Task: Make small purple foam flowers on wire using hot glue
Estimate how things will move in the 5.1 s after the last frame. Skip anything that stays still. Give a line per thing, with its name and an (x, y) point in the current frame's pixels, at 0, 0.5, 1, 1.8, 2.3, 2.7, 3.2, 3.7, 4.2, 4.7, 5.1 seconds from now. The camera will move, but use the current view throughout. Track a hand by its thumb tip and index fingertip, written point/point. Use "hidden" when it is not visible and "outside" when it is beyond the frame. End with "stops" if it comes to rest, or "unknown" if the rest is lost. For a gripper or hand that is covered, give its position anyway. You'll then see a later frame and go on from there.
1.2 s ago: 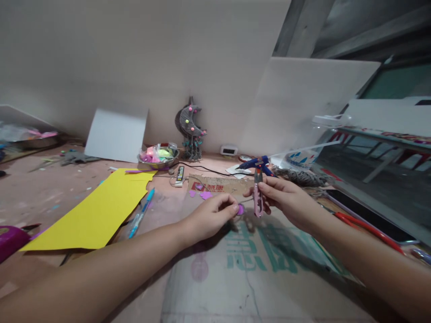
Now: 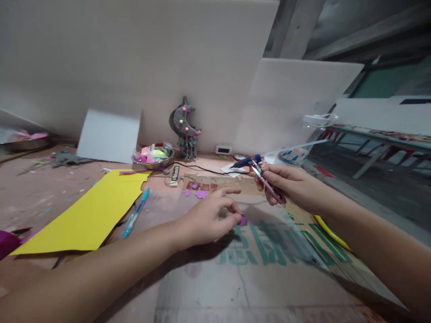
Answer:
small pink thread snips: (266, 183) (255, 193) (245, 207) stops
purple foam flower on wire: (243, 220) (228, 201) (227, 205) (227, 205) (227, 205) (227, 206) stops
left hand: (240, 215)/(240, 221) (228, 199)/(225, 206) (225, 203)/(223, 210) stops
right hand: (264, 171)/(264, 186) (249, 196)/(251, 204) (248, 209)/(236, 196) (244, 210)/(236, 202) (247, 209)/(238, 199) (246, 209)/(237, 201) (243, 210)/(237, 202) (247, 208)/(239, 200) (244, 211)/(238, 201) stops

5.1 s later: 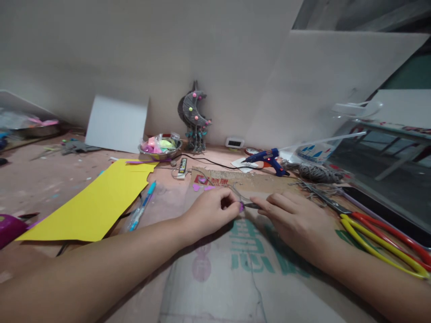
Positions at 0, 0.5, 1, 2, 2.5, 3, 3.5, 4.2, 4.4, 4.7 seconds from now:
small pink thread snips: (259, 206) (259, 204) (264, 208) (262, 206) (260, 208) (260, 207) (268, 195) (264, 188) stops
right hand: (263, 213)/(252, 201) (265, 209)/(255, 198) (246, 208)/(247, 217) (263, 213)/(254, 201) (263, 211)/(253, 202) (262, 210)/(252, 203) (266, 197)/(258, 185) (245, 199)/(244, 208) (247, 201)/(247, 212) (261, 186)/(261, 192)

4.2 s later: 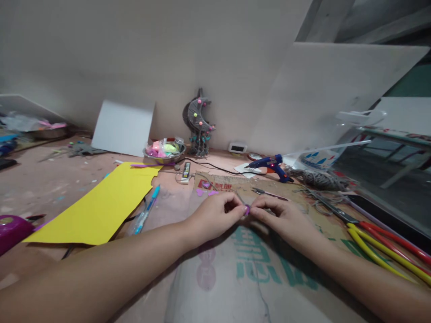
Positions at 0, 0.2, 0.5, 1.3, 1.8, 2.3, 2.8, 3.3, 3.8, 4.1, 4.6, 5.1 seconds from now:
small pink thread snips: (269, 195) (269, 195) (269, 195) (270, 194) (281, 188) (264, 207) (264, 208) (264, 207) (263, 208) (263, 208) (266, 204) (264, 208)
right hand: (250, 206)/(248, 215) (251, 207)/(251, 219) (266, 193)/(265, 198) (270, 193)/(264, 191) (280, 189)/(269, 177) (263, 209)/(253, 202) (262, 211)/(252, 203) (263, 210)/(253, 203) (263, 211)/(253, 204) (262, 211)/(253, 205) (265, 206)/(257, 202) (264, 212)/(256, 202)

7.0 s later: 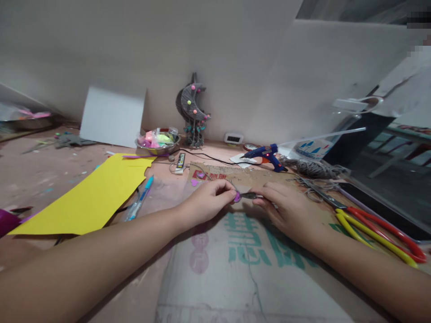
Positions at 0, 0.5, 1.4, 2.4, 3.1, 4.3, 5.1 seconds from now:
small pink thread snips: (258, 196) (261, 181) (254, 183) (254, 183) (258, 179) (256, 195) (259, 195)
purple foam flower on wire: (237, 196) (240, 199) (246, 201) (242, 196) (242, 193) (240, 197) (242, 196)
left hand: (238, 193)/(235, 200) (241, 195)/(239, 202) (246, 203)/(244, 200) (241, 196)/(237, 202) (240, 194)/(236, 200) (236, 198)/(235, 204) (235, 198)/(234, 203)
right hand: (256, 199)/(250, 193) (261, 183)/(253, 171) (248, 197)/(247, 205) (263, 179)/(261, 191) (263, 180)/(257, 178) (257, 201)/(250, 191) (261, 199)/(252, 189)

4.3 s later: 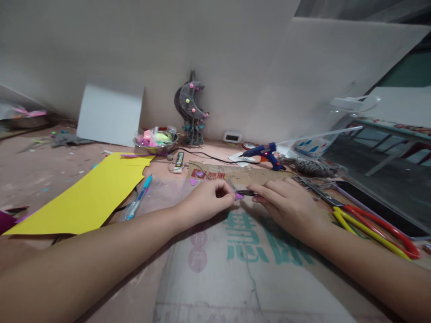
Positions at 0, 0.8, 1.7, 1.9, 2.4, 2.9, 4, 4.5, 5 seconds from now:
small pink thread snips: (255, 194) (257, 193) (255, 194) (255, 194) (259, 194) (256, 195) (255, 196) (255, 196) (254, 175)
right hand: (255, 199)/(249, 190) (259, 197)/(250, 188) (255, 200)/(249, 191) (256, 201)/(249, 191) (256, 199)/(251, 184) (256, 199)/(248, 189) (255, 197)/(247, 190) (254, 197)/(246, 190) (259, 177)/(251, 167)

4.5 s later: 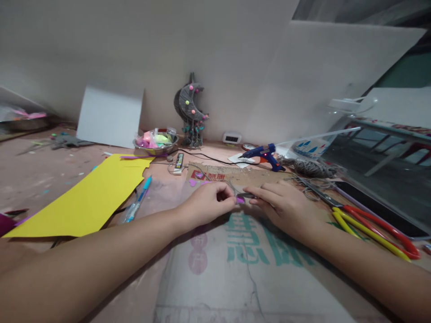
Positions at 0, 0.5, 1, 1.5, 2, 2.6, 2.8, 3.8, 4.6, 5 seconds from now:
small pink thread snips: (255, 197) (253, 176) (256, 178) (256, 178) (256, 178) (256, 178) (256, 178) (256, 178) (269, 167) (262, 184)
purple foam flower on wire: (240, 201) (240, 197) (241, 194) (241, 196) (240, 196) (240, 196) (240, 194) (237, 193) (234, 189) (234, 189)
left hand: (234, 201)/(233, 205) (236, 198)/(233, 201) (237, 195)/(237, 200) (238, 196)/(237, 201) (240, 197)/(237, 203) (237, 194)/(238, 199) (237, 194)/(237, 199) (234, 190)/(235, 195) (234, 186)/(228, 190) (234, 184)/(229, 189)
right hand: (253, 198)/(245, 191) (258, 178)/(250, 168) (244, 191)/(243, 199) (242, 194)/(242, 201) (242, 196)/(242, 203) (244, 194)/(243, 201) (246, 191)/(244, 199) (260, 177)/(253, 172) (269, 175)/(266, 174) (258, 188)/(249, 177)

